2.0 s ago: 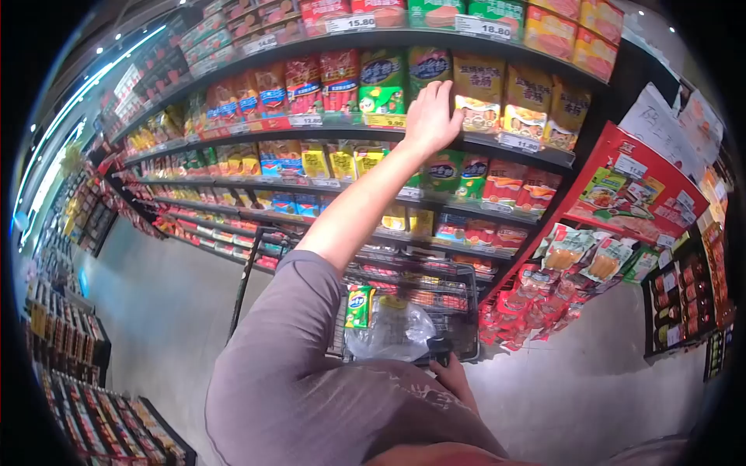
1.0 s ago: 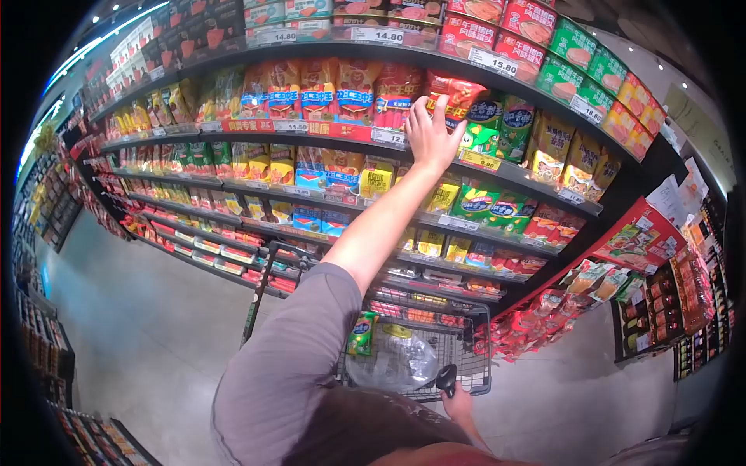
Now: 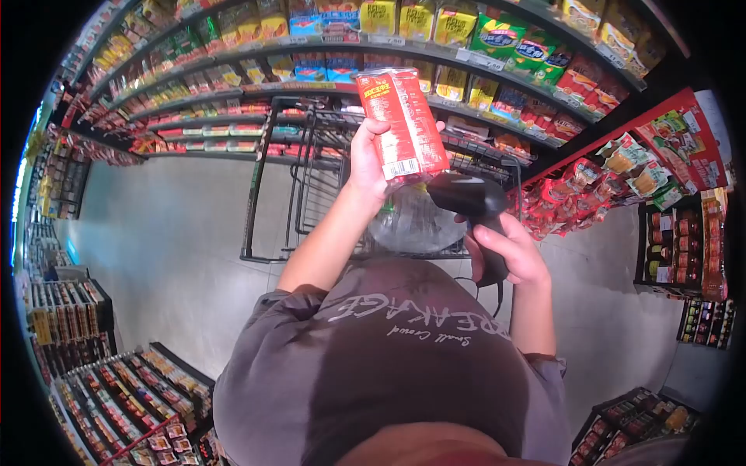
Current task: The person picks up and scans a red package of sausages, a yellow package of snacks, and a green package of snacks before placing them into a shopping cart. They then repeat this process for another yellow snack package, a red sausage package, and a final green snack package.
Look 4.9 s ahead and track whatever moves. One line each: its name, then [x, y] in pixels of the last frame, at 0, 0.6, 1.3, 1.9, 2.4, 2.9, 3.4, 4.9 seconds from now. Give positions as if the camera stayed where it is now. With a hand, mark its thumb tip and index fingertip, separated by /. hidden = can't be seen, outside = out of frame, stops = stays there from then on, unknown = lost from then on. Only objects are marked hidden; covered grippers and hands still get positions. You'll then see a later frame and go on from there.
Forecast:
black wire shopping cart: [350, 186] [350, 186] [350, 186] [390, 187] [378, 200] [332, 183] [276, 161] [242, 159]
black barcode scanner: [476, 212] [446, 208] [488, 253] [506, 221] [496, 227] [445, 208] [379, 188] [361, 190]
red sausage pack: [402, 123] [389, 207] [387, 190] [288, 171] stops
left hand: [386, 122]/[422, 103] [386, 198]/[389, 196] [378, 193]/[372, 177] [298, 231]/[293, 207] [288, 253]/[276, 235] [240, 232]/[230, 219] [202, 205]/[189, 192] outside
right hand: [479, 226]/[466, 218] [442, 212]/[440, 221] [474, 261]/[481, 265] [501, 236]/[507, 231] [493, 245]/[500, 236] [443, 225]/[449, 214] [379, 203]/[388, 195] [355, 206]/[367, 197]

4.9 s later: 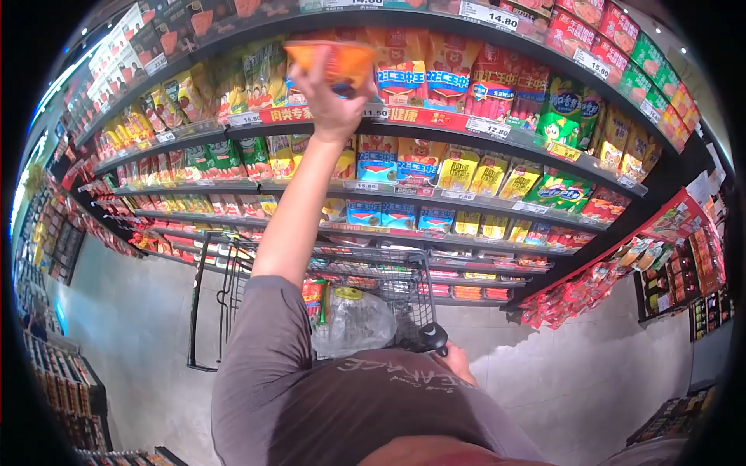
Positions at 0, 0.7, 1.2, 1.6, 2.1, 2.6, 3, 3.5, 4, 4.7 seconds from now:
black wire shopping cart: [332, 305] [332, 305] [332, 305] [332, 305] [332, 305] [292, 321] [295, 326] [263, 302] [234, 288] [245, 292]
black barcode scanner: [434, 339] [383, 301] [351, 294] [393, 312] [417, 329] [431, 327] [422, 326] [396, 331] [354, 322] [332, 329]
orange and blue sausage pack: [331, 68] [323, 272] [333, 289] [351, 332] [312, 300] [304, 297] stops
left hand: [372, 78]/[329, 48] [275, 262]/[306, 239] [285, 274]/[312, 254] [338, 318]/[332, 307] [312, 312]/[297, 305] [262, 351]/[256, 344] [246, 357]/[246, 349] [181, 294]/[173, 285] [167, 303]/[153, 296] [219, 142]/[222, 127]
right hand: [432, 355]/[438, 344] [384, 310]/[378, 315] [347, 303]/[350, 306] [388, 320]/[394, 325] [411, 337]/[416, 341] [423, 341]/[432, 339] [415, 340]/[425, 333] [388, 343]/[402, 339] [351, 338]/[363, 331] [329, 345]/[341, 339]

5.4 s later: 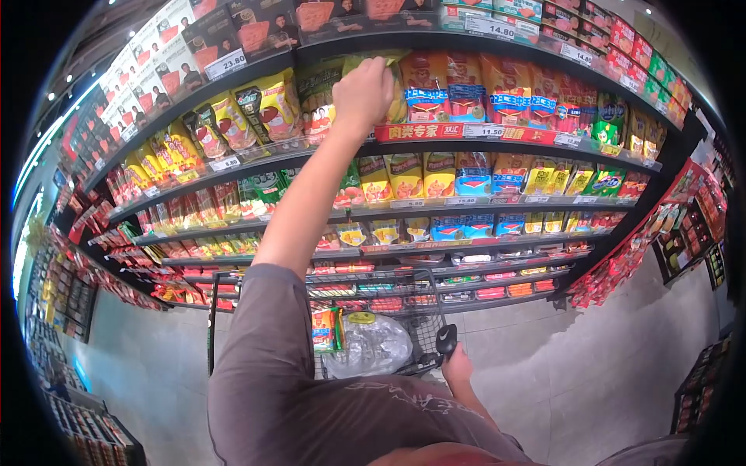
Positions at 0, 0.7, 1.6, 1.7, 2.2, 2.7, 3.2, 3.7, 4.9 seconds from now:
black wire shopping cart: [350, 326] [347, 336] [316, 343] [316, 343] [316, 343] [316, 343] [329, 340] [309, 333] [309, 326]
black barcode scanner: [446, 341] [448, 346] [350, 336] [371, 334] [409, 342] [445, 344] [436, 351] [408, 352] [379, 375]
green corn sausage pack: [382, 86] [278, 188] [325, 326] [335, 342] [308, 321] [295, 335] stops
yellow and black snack pack: [270, 108] [270, 108] [270, 108] [270, 108] [270, 108] [270, 108] [270, 108] [270, 108] [286, 97]
left hand: [388, 74]/[380, 78] [234, 157]/[269, 129] [309, 311]/[325, 303] [323, 325]/[333, 323] [314, 323]/[311, 321] [311, 364]/[307, 359] [281, 391]/[281, 389] [254, 374]/[252, 370] [292, 115]/[250, 97]
right hand: [446, 356]/[456, 349] [448, 360]/[460, 350] [351, 348]/[350, 352] [372, 345]/[370, 349] [406, 345]/[408, 352] [439, 363]/[449, 352] [432, 368]/[441, 357] [403, 370]/[412, 358] [376, 394]/[385, 377]

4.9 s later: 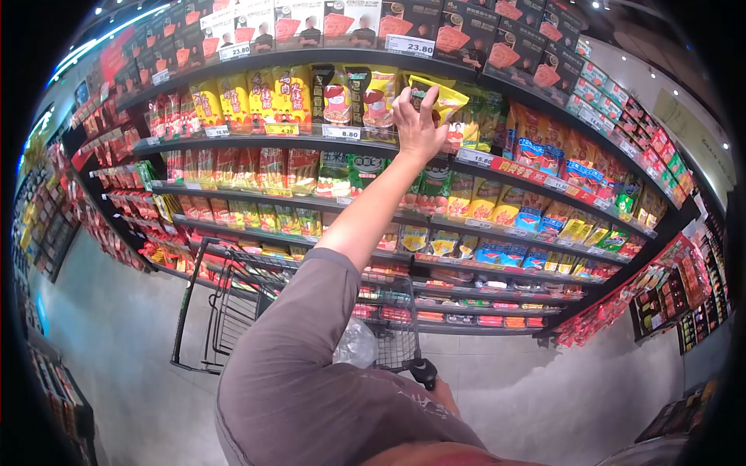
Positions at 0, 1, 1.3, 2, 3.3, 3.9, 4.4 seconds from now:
black wire shopping cart: [338, 320] [285, 318] [285, 318] [285, 318] [302, 321] [274, 313] [258, 308]
black barcode scanner: [423, 373] [342, 317] [330, 319] [386, 347] [421, 97] [415, 105] [436, 119]
yellow and black snack pack: [434, 100] [324, 302] [323, 333] [293, 320] [276, 319] stops
left hand: [446, 120]/[435, 89] [284, 285]/[306, 270] [299, 314]/[302, 303] [289, 312]/[275, 298] [200, 355]/[181, 343] [172, 335]/[163, 330] [166, 326]/[162, 326]
right hand: [419, 391]/[426, 376] [338, 332]/[340, 330] [324, 331]/[329, 333] [376, 357]/[383, 362] [424, 117]/[431, 102] [412, 127]/[420, 105] [420, 136]/[433, 117]

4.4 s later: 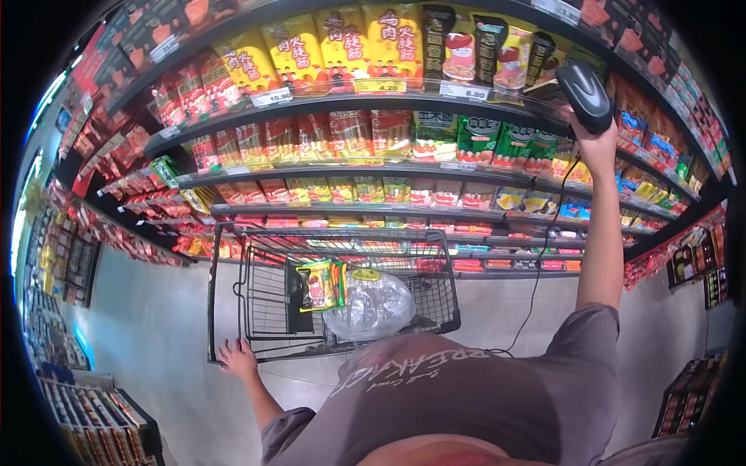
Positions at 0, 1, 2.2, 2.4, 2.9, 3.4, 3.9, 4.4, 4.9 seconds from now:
black wire shopping cart: [344, 291] [295, 293] [295, 293] [295, 293] [295, 293] [295, 293] [295, 293] [296, 285] [291, 283]
black barcode scanner: [585, 98] [459, 261] [350, 288] [336, 313] [365, 297] [355, 308] [357, 305] [429, 278] [406, 278]
yellow chicken sausage pack: [247, 65] [251, 60] [280, 271] [278, 290] [310, 295] [294, 281] [290, 277] [235, 282] [235, 282]
left hand: [243, 342]/[237, 342] [270, 62]/[231, 50] [249, 281]/[271, 240] [255, 301]/[277, 264] [308, 299]/[300, 289] [299, 290]/[278, 270] [289, 292]/[272, 274] [209, 292]/[196, 281] [193, 310]/[183, 300]
right hand: [569, 113]/[580, 94] [447, 281]/[448, 274] [354, 303]/[351, 301] [339, 325]/[337, 328] [362, 304]/[366, 309] [347, 313]/[357, 317] [349, 313]/[358, 319] [420, 293]/[428, 285] [398, 295]/[409, 288]

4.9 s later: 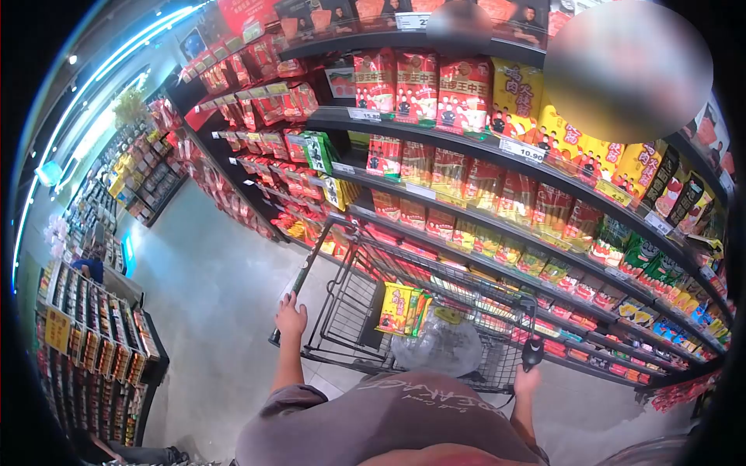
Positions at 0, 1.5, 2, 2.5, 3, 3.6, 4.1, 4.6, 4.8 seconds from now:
black wire shopping cart: [414, 317] [394, 309] [377, 309] stops
black barcode scanner: [532, 353] [497, 346] [393, 302] [390, 311] [418, 355] [439, 372] [464, 326] [513, 328] [509, 331]
red sausage pack with green end: [374, 82] [312, 92] [333, 229] [363, 310] [357, 288] [356, 278] [358, 289] stops
yellow and black snack pack: [706, 246] [706, 246] [706, 246] [706, 246] [706, 246] [706, 246] [706, 246] [713, 250] [704, 217]
left hand: [302, 308]/[292, 293] [342, 105]/[294, 98] [304, 215]/[341, 204] [359, 297]/[371, 303] [361, 299]/[348, 280] [370, 293]/[358, 280] [462, 339]/[474, 346] [519, 335]/[526, 329] [516, 336]/[521, 328]
right hand: [520, 367]/[529, 363] [484, 353]/[498, 353] [389, 317]/[383, 312] [385, 318]/[384, 322] [409, 361]/[413, 366] [423, 377]/[432, 382] [454, 356]/[478, 333] [700, 260]/[717, 257] [698, 226]/[714, 217]

